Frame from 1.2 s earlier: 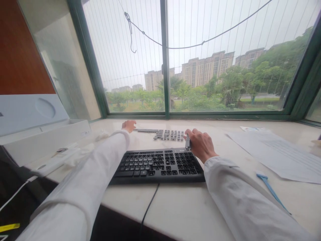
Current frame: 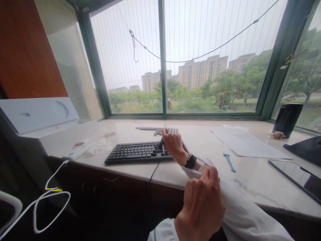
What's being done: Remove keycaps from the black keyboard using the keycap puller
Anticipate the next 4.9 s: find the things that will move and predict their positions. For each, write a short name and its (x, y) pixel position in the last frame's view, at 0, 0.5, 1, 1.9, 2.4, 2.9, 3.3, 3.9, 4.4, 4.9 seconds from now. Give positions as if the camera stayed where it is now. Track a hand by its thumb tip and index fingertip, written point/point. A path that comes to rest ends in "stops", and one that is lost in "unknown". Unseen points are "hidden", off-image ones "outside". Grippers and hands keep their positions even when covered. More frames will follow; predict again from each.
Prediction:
gray keycap puller: (162, 142) (159, 143) (159, 144) (172, 132) (162, 125) (126, 124) (127, 129) (127, 132) (127, 132) (121, 134)
left hand: (215, 183)/(217, 179) (220, 184)/(204, 163) (213, 180)/(198, 161) (114, 144)/(119, 147) (114, 146)/(121, 148) (114, 146)/(121, 148) (114, 150)/(121, 147) (114, 150)/(121, 147) (114, 150)/(121, 147) (118, 148)/(120, 147)
right hand: (166, 137)/(164, 133) (163, 137)/(161, 135) (163, 139)/(160, 135) (171, 132)/(176, 130) (153, 128)/(158, 133) (120, 127)/(121, 129) (120, 128)/(125, 134) (121, 134)/(124, 136) (121, 135)/(124, 136) unknown

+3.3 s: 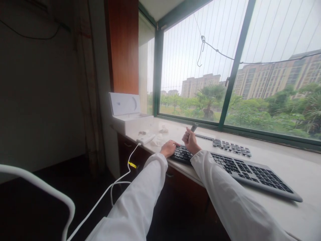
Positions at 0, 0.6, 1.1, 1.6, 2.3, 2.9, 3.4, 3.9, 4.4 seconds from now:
gray keycap puller: (193, 130) (191, 133) (190, 134) (186, 134) (179, 135) (181, 134) (185, 137) (188, 140) (186, 135)
right hand: (186, 127)/(190, 135) (183, 134)/(187, 136) (182, 134)/(186, 136) unknown

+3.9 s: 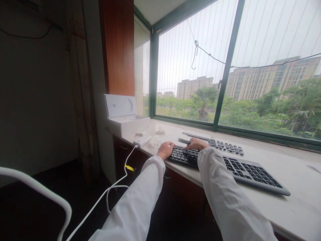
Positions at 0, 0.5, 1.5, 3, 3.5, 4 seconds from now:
gray keycap puller: (184, 141) (183, 136) (181, 137) (177, 138) (223, 136) (261, 154)
small black keycap: hidden (177, 144) (176, 144) (171, 142) stops
left hand: (173, 145)/(175, 147) (176, 145)/(176, 143) (175, 145)/(175, 143) (171, 142)/(171, 141) stops
right hand: (183, 150)/(189, 146) (178, 143)/(181, 146) (176, 145)/(175, 146) (175, 140)/(177, 144) (223, 138)/(224, 140) (264, 156)/(264, 158)

